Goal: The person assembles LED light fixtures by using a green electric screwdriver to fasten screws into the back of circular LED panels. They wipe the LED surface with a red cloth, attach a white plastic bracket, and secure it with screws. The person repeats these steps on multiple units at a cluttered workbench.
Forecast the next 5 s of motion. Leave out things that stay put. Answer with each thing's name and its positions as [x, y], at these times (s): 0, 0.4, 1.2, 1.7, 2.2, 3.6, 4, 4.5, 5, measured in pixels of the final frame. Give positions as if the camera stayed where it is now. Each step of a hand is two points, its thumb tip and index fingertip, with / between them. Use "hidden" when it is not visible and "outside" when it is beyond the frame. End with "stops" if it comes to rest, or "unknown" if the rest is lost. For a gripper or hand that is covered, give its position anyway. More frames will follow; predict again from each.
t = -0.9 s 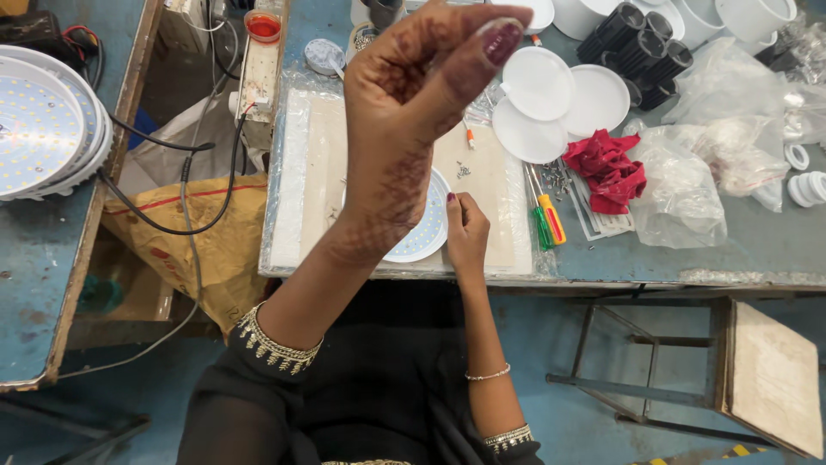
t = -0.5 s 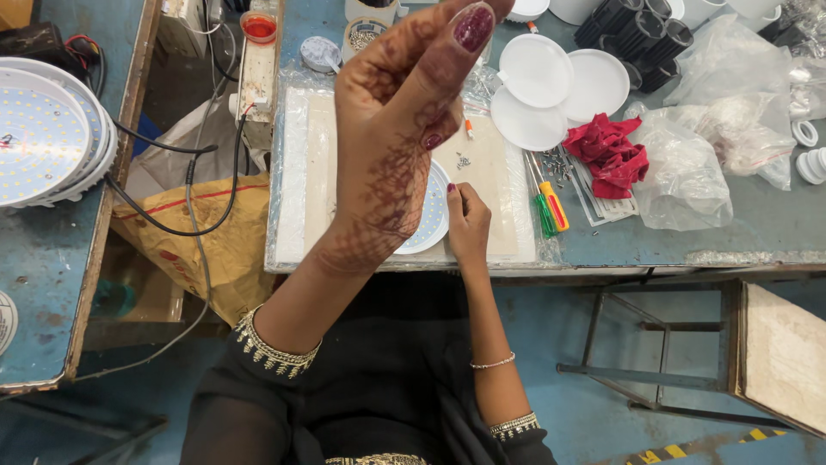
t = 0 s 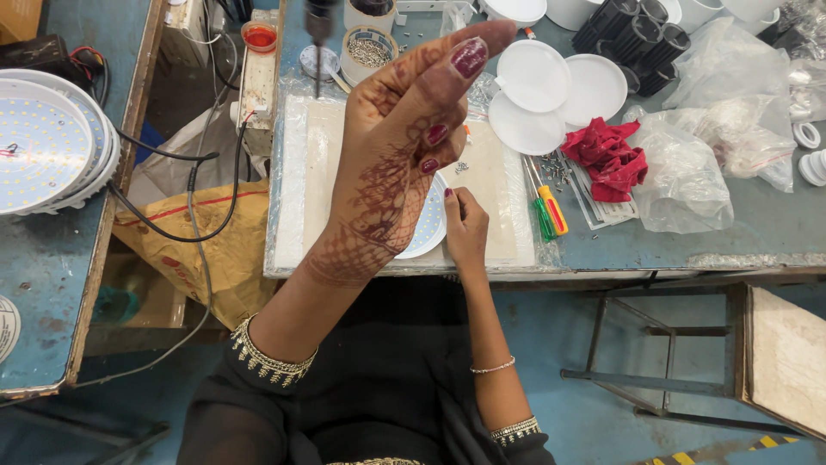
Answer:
red cloth: [605, 159] [605, 159] [616, 152] [660, 109] [330, 307] [392, 191] [371, 192] [395, 207] [384, 206]
round LED panel in white housing: [418, 217] [418, 217] [418, 217] [418, 217] [418, 217] [368, 194] [367, 172] [372, 181] [380, 185]
left hand: [459, 70]/[488, 48] [487, 87]/[516, 77] [301, 251]/[299, 231] [298, 272]/[303, 254] [362, 290]/[360, 258] [358, 183]/[355, 170] [355, 181]/[354, 168] stops
right hand: [450, 193]/[444, 203] [451, 193]/[445, 202] [575, 153]/[587, 149] [692, 88]/[697, 92] [383, 294]/[393, 261] [413, 194]/[401, 172] [407, 235]/[379, 225] [437, 234]/[405, 225] [398, 227]/[395, 206]

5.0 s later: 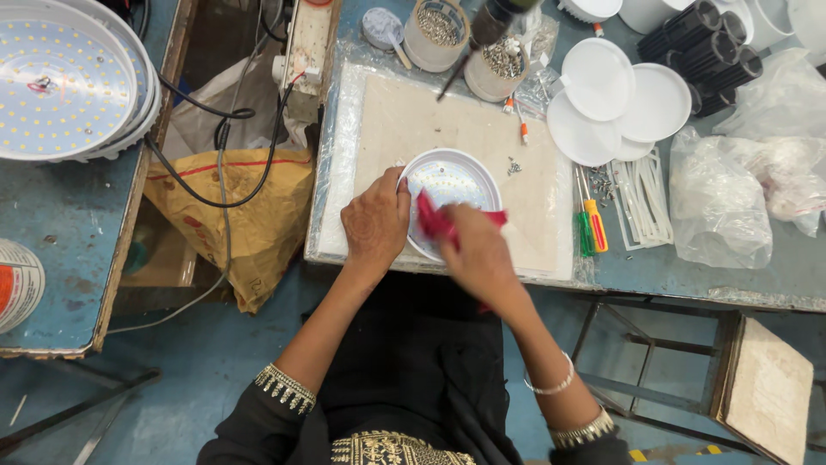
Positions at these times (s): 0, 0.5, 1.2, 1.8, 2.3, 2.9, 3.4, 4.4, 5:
red cloth: [449, 225] [715, 172] [670, 206] stops
round LED panel in white housing: [449, 201] [445, 207] [444, 210] [446, 210] [444, 209] [469, 220] [470, 244] [465, 261] [464, 246]
white round diffuser cover: [598, 79] [598, 79] [595, 78] [570, 265] [564, 288] [470, 301] [447, 301] [446, 306] [462, 266]
left hand: [403, 181]/[402, 170] [403, 181]/[396, 165] [386, 179]/[382, 157] [426, 163]/[414, 150] [479, 177]/[466, 160] [483, 211]/[455, 176] [484, 267]/[477, 209] [473, 288]/[485, 249] [466, 247]/[481, 231]
right hand: [444, 235]/[444, 213] [754, 148]/[779, 130] [585, 110]/[592, 99] [615, 282]/[610, 278] [604, 314]/[615, 304] [503, 334]/[512, 334] [478, 327]/[487, 326] [474, 320]/[479, 320] [472, 268]/[488, 261]

